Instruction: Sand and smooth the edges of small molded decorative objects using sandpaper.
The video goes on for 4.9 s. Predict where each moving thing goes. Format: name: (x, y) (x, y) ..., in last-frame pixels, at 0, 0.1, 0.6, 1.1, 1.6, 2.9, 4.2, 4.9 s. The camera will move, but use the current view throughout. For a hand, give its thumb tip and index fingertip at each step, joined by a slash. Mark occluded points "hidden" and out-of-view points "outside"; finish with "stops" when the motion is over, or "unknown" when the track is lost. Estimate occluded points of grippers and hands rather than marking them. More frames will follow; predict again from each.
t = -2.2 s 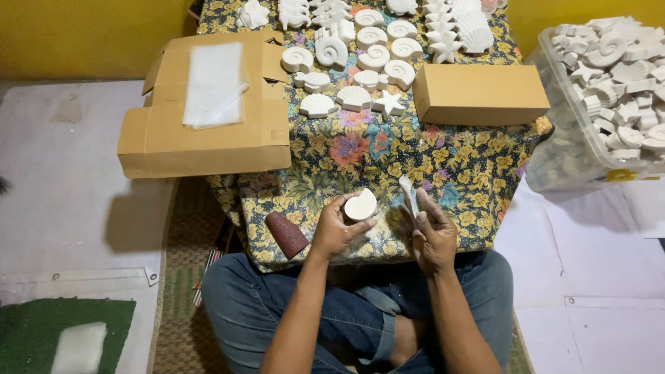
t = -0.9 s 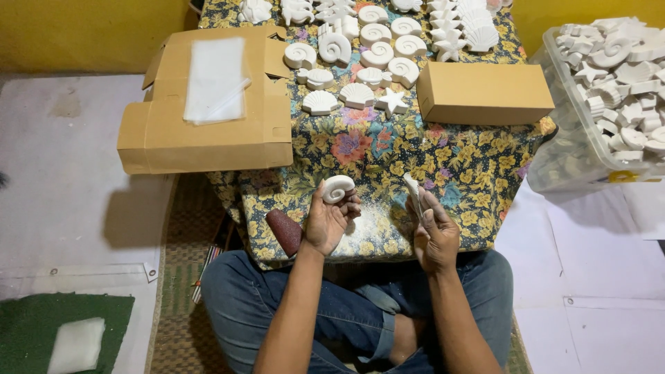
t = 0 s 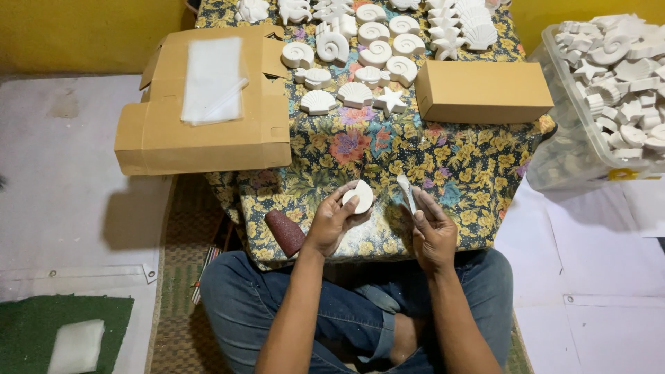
white spiral shell casting: (359, 197) (361, 199) (367, 205) (369, 209) (371, 206) (376, 205) (378, 212) (376, 207)
thin gray sandpaper piece: (407, 195) (405, 194) (407, 195) (399, 211) (411, 211) (417, 208) (413, 197) (445, 188)
left hand: (358, 201)/(357, 184) (358, 200)/(358, 186) (365, 210)/(363, 188) (370, 219)/(362, 196) (377, 225)/(369, 192) (375, 220)/(370, 194) (377, 221)/(373, 194) (371, 210)/(369, 192)
right hand: (415, 212)/(423, 192) (415, 210)/(422, 193) (431, 201)/(416, 194) (401, 215)/(420, 185) (421, 202)/(417, 198) (415, 197)/(408, 200) (417, 195)/(412, 199) (441, 191)/(432, 194)

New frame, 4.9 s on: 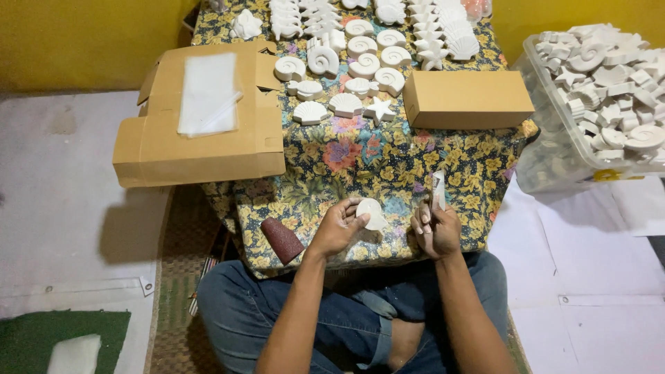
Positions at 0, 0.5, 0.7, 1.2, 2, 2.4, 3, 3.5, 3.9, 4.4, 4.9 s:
thin gray sandpaper piece: (437, 193) (409, 199) (397, 208) (388, 214) (388, 219) (389, 214) (388, 221) (389, 222) (391, 215) (390, 225) (387, 228)
left hand: (366, 217)/(364, 200) (372, 223)/(370, 203) (374, 227)/(371, 203) (379, 237)/(370, 203) (377, 236)/(370, 203) (379, 237)/(371, 203) (382, 237)/(375, 201) (380, 233)/(375, 196) (380, 236)/(373, 200) stops
right hand: (434, 197)/(425, 200) (409, 202)/(404, 200) (398, 209)/(399, 211) (384, 217)/(392, 210) (388, 219)/(395, 218) (390, 216)/(396, 216) (386, 220)/(394, 220) (387, 223)/(394, 219) (387, 217)/(396, 215) (386, 227)/(395, 222) (383, 228)/(390, 225)

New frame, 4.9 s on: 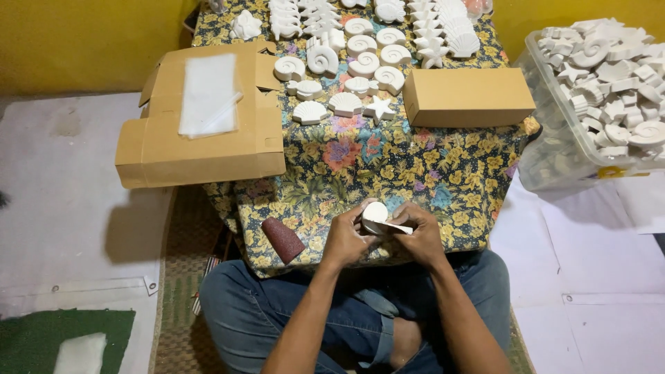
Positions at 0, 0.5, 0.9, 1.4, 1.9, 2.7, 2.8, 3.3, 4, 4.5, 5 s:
thin gray sandpaper piece: (389, 226) (394, 211) (388, 226) (390, 222) (392, 211) (389, 214) (386, 224) (392, 211) (390, 214) (391, 207) (388, 222)
right hand: (384, 227)/(392, 223) (394, 214)/(401, 214) (384, 226)/(391, 223) (386, 219)/(394, 220) (390, 213)/(398, 214) (386, 216)/(394, 215) (383, 227)/(390, 220) (389, 215)/(397, 214) (387, 217)/(395, 215) (389, 211)/(397, 209) (386, 226)/(393, 220)

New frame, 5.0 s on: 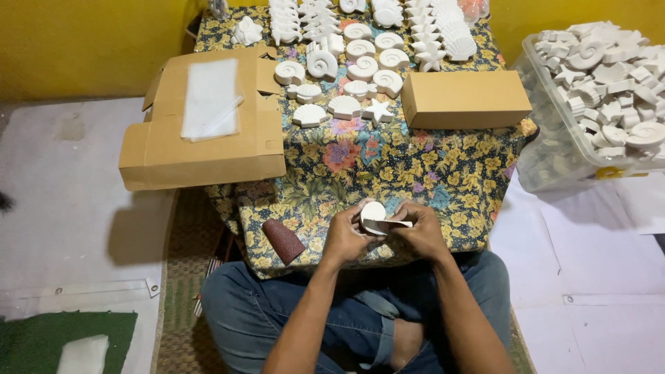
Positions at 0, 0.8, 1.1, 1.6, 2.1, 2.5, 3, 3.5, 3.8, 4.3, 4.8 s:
thin gray sandpaper piece: (388, 224) (389, 219) (390, 216) (391, 211) (386, 230) (392, 208) (389, 218) (387, 223) (389, 212) (387, 221) (390, 209)
right hand: (385, 228)/(393, 222) (388, 223)/(394, 218) (388, 220)/(397, 215) (388, 217)/(397, 215) (386, 233)/(391, 225) (393, 213)/(402, 213) (389, 221)/(397, 218) (385, 222)/(393, 218) (388, 215)/(396, 215) (384, 222)/(393, 221) (388, 212)/(397, 214)

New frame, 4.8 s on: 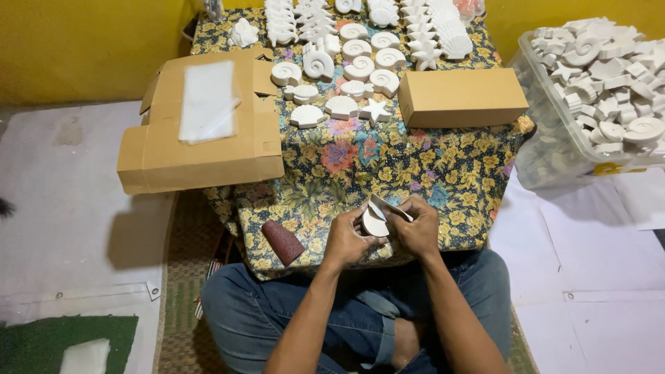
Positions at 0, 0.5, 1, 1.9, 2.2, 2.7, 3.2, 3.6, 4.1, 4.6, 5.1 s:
thin gray sandpaper piece: (390, 209) (384, 222) (384, 215) (382, 226) (390, 210) (383, 225) (390, 207) (383, 224) (391, 206) (389, 225) (391, 207)
right hand: (387, 212)/(396, 214) (380, 224)/(389, 223) (383, 220)/(389, 219) (379, 227)/(387, 225) (388, 213)/(396, 214) (382, 228)/(387, 224) (387, 211)/(395, 210) (384, 226)/(389, 223) (386, 210)/(395, 211) (387, 228)/(394, 222) (390, 213)/(396, 211)

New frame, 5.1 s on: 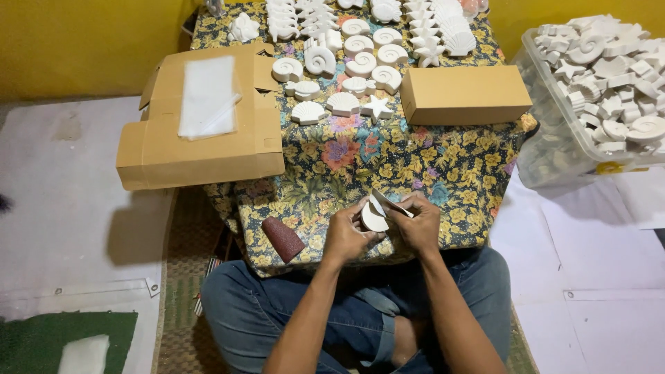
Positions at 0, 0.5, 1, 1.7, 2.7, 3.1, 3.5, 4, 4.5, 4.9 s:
white spiral shell casting: (374, 216) (373, 216) (373, 217) (372, 217) (368, 212) (369, 213) (357, 207) (363, 206) (367, 210) (371, 212)
thin gray sandpaper piece: (391, 205) (392, 211) (382, 211) (387, 206) (404, 204) (401, 205) (379, 240) (376, 243) (382, 235) (382, 235)
left hand: (378, 237)/(365, 202) (385, 237)/(365, 199) (376, 240)/(374, 215) (379, 238)/(367, 204) (383, 231)/(360, 196) (382, 234)/(363, 197) (369, 225)/(350, 189) (367, 228)/(353, 193) (370, 228)/(360, 196) (370, 225)/(361, 192)
right hand: (390, 210)/(396, 209) (389, 217)/(397, 214) (378, 216)/(386, 213) (381, 209)/(390, 211) (405, 203)/(407, 210) (402, 204)/(404, 213) (379, 238)/(376, 195) (373, 239)/(368, 186) (376, 234)/(377, 179) (382, 237)/(378, 194)

